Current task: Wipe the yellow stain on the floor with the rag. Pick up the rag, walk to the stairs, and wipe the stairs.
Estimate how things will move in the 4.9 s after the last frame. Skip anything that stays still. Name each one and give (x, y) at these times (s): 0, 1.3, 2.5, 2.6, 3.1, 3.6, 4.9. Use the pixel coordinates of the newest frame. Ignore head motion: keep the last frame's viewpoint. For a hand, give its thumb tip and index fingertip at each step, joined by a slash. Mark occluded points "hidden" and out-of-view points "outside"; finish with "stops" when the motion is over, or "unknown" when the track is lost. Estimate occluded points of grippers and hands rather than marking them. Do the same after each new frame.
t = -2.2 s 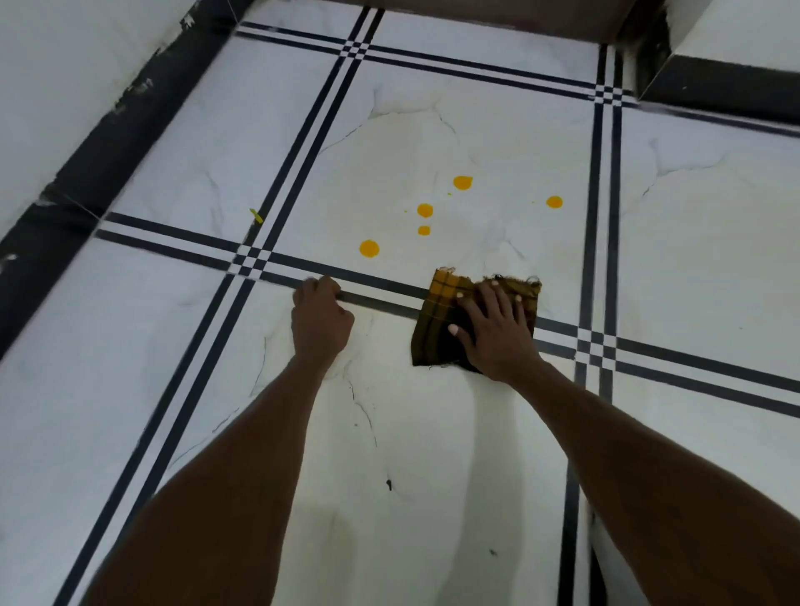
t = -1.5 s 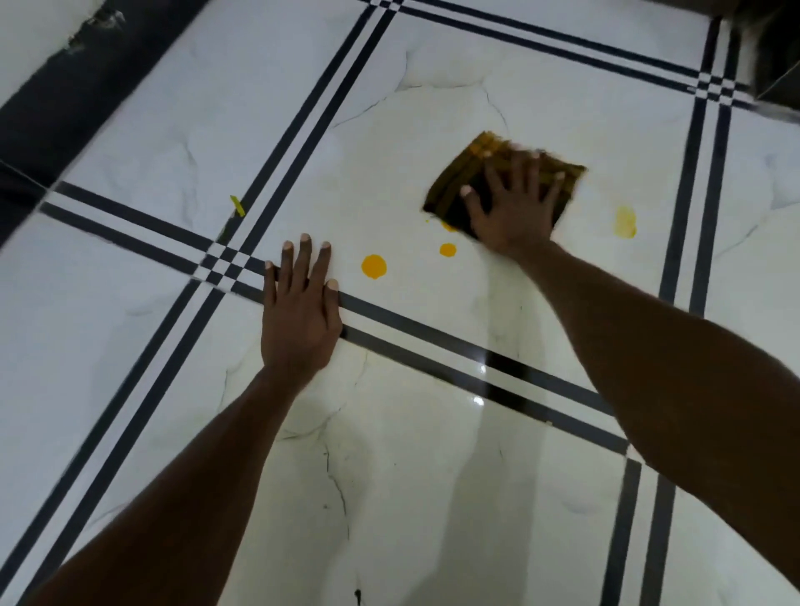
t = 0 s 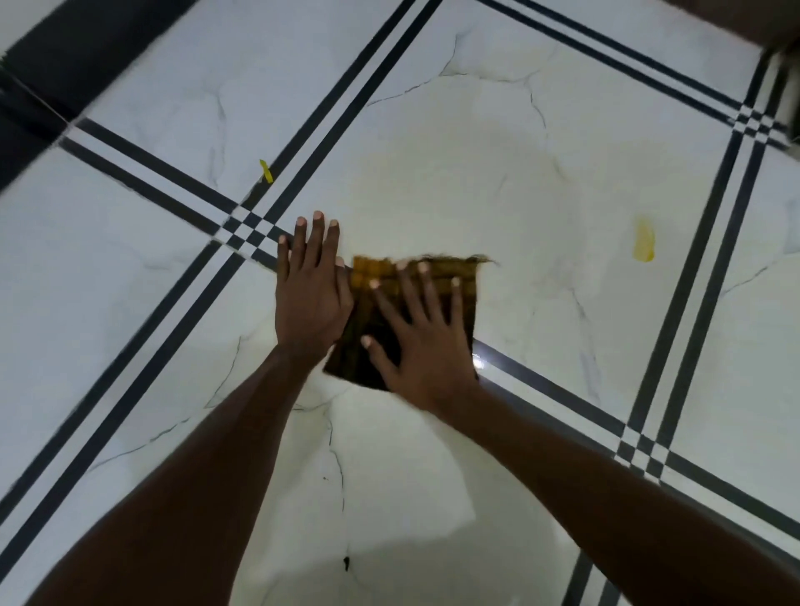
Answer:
dark green and yellow plaid rag: (406, 320) (561, 259) (511, 319) (550, 316) (476, 309) (490, 321) (703, 162)
left hand: (337, 261)/(329, 222) (451, 253)/(452, 212) (450, 251)/(446, 218) (450, 251)/(443, 221) (444, 264)/(421, 253) (479, 284)/(468, 259) (696, 35)/(667, 92)
right hand: (373, 328)/(385, 274) (540, 259)/(550, 219) (486, 338)/(479, 290) (533, 332)/(527, 283) (448, 323)/(455, 273) (523, 307)/(544, 282) outside/(751, 50)

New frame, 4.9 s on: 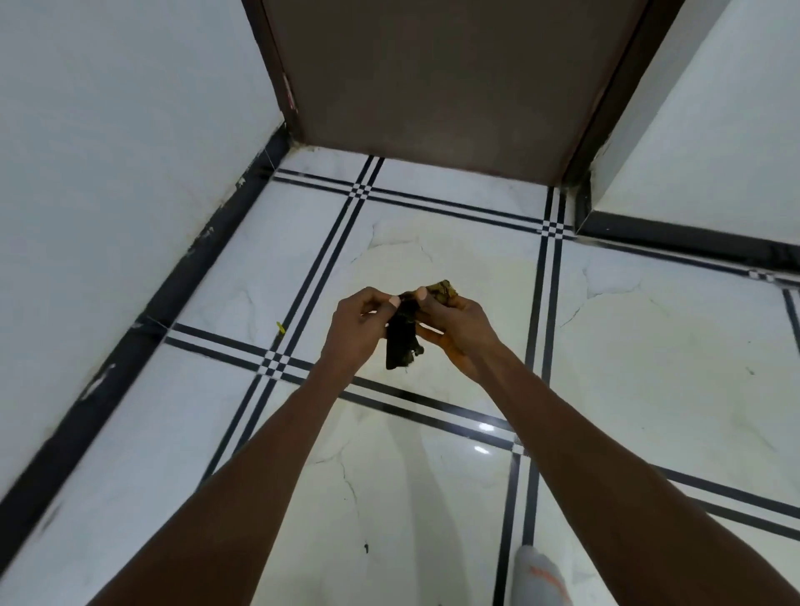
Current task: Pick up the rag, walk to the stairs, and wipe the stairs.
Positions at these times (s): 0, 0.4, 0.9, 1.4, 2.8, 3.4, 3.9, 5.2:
dark green and yellow plaid rag: (408, 325) (372, 92) hidden hidden hidden hidden hidden hidden
left hand: (394, 299)/(396, 308) (380, 15)/(357, 50) unknown
right hand: (418, 293)/(410, 297) outside/(387, 40) unknown

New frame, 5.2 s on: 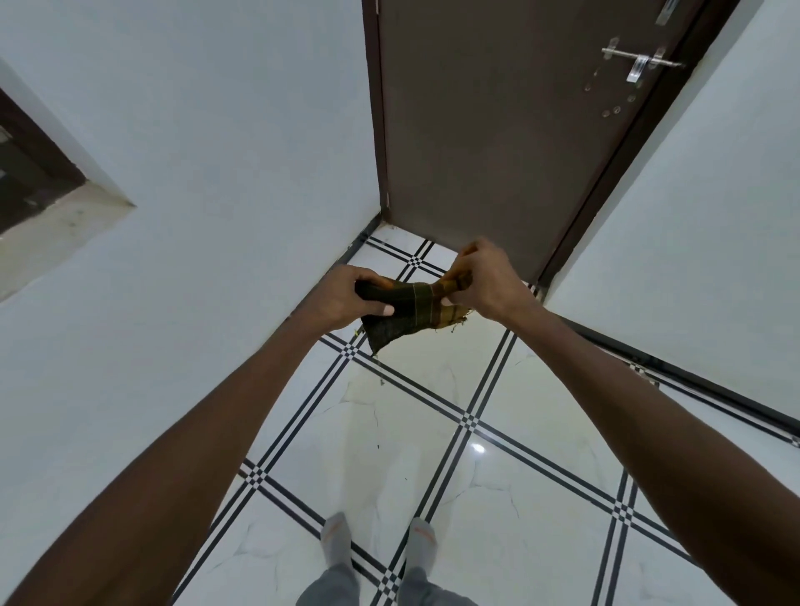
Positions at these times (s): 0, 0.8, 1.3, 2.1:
dark green and yellow plaid rag: (411, 307) (255, 374) outside hidden
left hand: (390, 310)/(390, 287) (190, 375)/(208, 381) outside unknown
right hand: (446, 297)/(448, 283) (272, 353)/(266, 350) outside unknown

